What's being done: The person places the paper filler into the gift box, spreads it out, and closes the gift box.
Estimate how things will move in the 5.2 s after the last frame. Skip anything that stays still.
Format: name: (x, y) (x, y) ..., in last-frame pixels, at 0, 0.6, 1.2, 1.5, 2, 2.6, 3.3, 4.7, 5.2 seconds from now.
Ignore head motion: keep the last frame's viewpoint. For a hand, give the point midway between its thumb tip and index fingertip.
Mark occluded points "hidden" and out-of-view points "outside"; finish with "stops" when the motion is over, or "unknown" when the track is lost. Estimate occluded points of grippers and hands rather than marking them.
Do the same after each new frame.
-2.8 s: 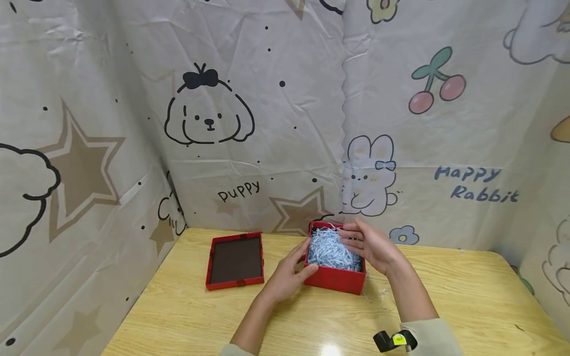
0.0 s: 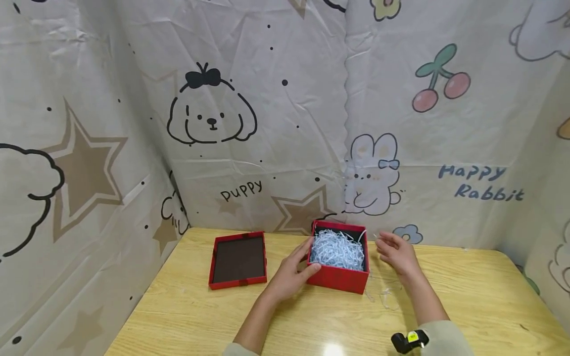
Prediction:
red gift box lid with bow: (239, 259) (239, 259) (239, 259) (239, 259) (239, 259) (239, 259) (239, 259) (240, 252) (259, 240)
light blue shredded paper filler: (338, 250) (338, 250) (338, 250) (338, 250) (322, 253) (332, 254) (351, 249) stops
left hand: (315, 248) (316, 248) (316, 248) (315, 248) (315, 248) (307, 246) (208, 250) (216, 256) (234, 242)
right hand: (375, 235) (370, 240) (361, 225) (337, 228) (320, 250) (326, 239) (299, 241) (267, 263) (288, 252)

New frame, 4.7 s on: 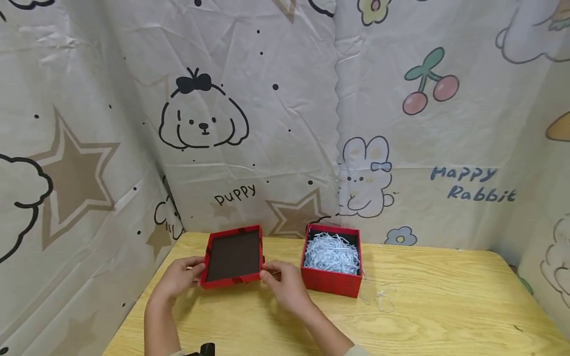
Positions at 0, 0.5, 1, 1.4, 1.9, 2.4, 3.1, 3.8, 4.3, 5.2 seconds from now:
red gift box lid with bow: (233, 256) (252, 243) (284, 240) (308, 236) (332, 239) (335, 240) (335, 238) (334, 236) (339, 236) (333, 245)
left hand: (210, 260) (227, 246) (256, 240) (277, 237) (298, 241) (302, 244) (302, 240) (302, 237) (307, 246) (312, 255)
right hand: (261, 267) (281, 256) (311, 248) (338, 248) (361, 251) (364, 254) (364, 245) (362, 243) (371, 244) (352, 261)

